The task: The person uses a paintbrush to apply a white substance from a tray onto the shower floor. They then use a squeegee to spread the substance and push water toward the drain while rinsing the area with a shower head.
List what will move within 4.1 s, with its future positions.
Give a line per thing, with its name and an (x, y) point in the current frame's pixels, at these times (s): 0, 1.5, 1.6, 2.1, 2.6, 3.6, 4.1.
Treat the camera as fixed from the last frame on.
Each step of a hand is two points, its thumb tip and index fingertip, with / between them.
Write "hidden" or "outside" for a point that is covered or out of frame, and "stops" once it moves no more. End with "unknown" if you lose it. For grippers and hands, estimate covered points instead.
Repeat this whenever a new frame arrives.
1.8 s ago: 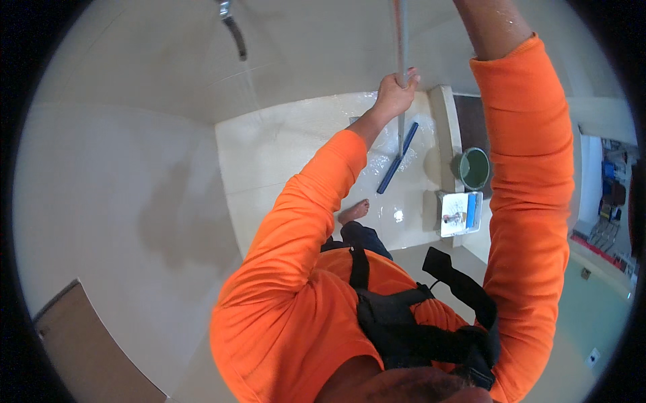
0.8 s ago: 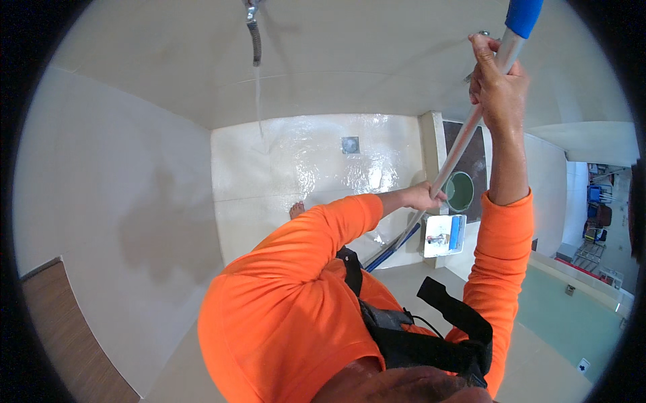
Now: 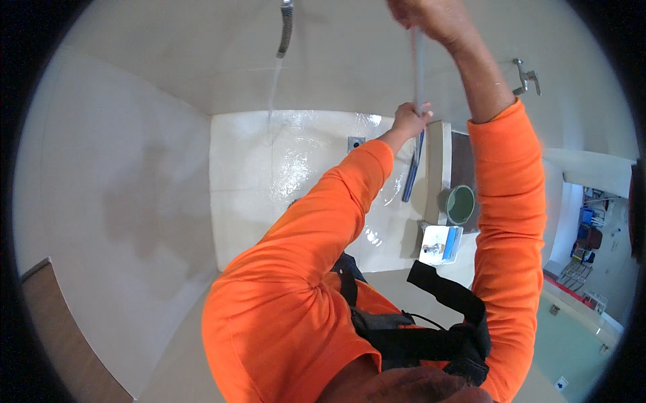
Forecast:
long-handled floor squeegee with blue blade: (419, 99) (379, 205) (371, 223) (390, 218) (413, 265) (392, 286) (395, 325)
left hand: (430, 116)/(427, 109) (379, 199)/(381, 184) (362, 190)/(364, 177) (374, 206)/(388, 197) (399, 244)/(416, 244) (381, 275)/(396, 276) (383, 320)/(389, 317)

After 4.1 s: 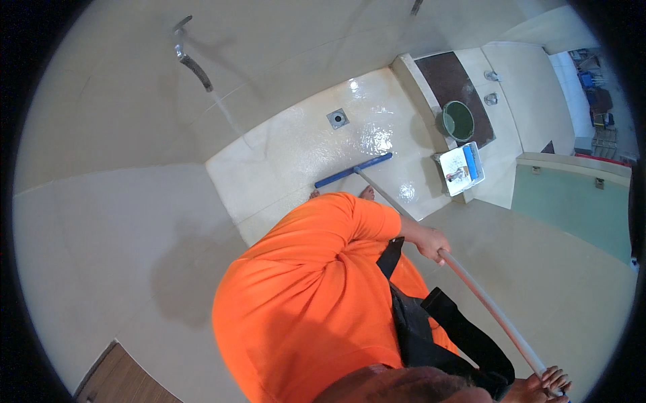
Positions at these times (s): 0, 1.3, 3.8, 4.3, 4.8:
long-handled floor squeegee with blue blade: (450, 261) (454, 135) (423, 71) (405, 59) (266, 181)
left hand: (439, 262)/(443, 257) (463, 126)/(458, 122) (421, 94)/(426, 76) (408, 84)/(402, 74) (313, 166)/(312, 144)

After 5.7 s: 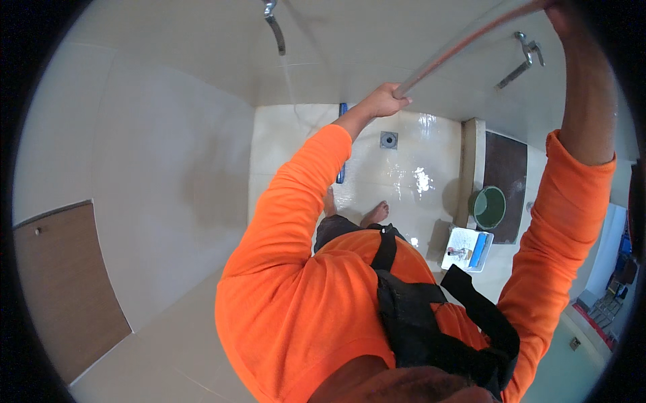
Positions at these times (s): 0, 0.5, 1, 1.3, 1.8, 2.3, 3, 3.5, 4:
long-handled floor squeegee with blue blade: (408, 86) (478, 123) (493, 136) (437, 116) (364, 115) (289, 118) (388, 93) (465, 121) (480, 166)
left hand: (410, 100)/(412, 86) (481, 141)/(481, 126) (492, 151)/(492, 145) (458, 141)/(462, 124) (412, 132)/(416, 111) (330, 118)/(327, 96) (390, 102)/(388, 95) (467, 141)/(466, 124) (488, 179)/(489, 175)

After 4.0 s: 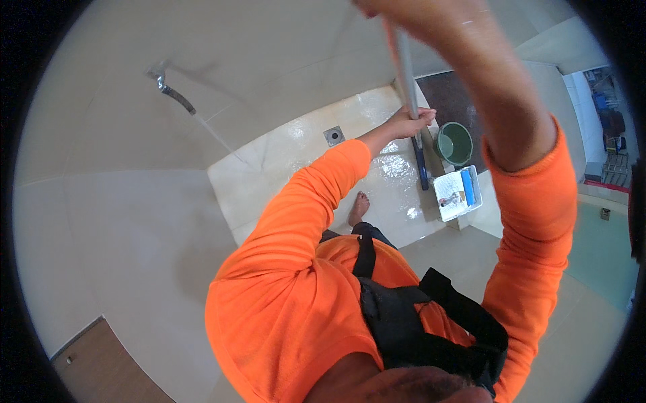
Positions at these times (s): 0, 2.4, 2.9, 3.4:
long-handled floor squeegee with blue blade: (412, 105) (255, 168) (313, 153) (345, 136)
left hand: (434, 117)/(434, 114) (260, 180)/(254, 166) (315, 162)/(313, 150) (346, 148)/(343, 128)

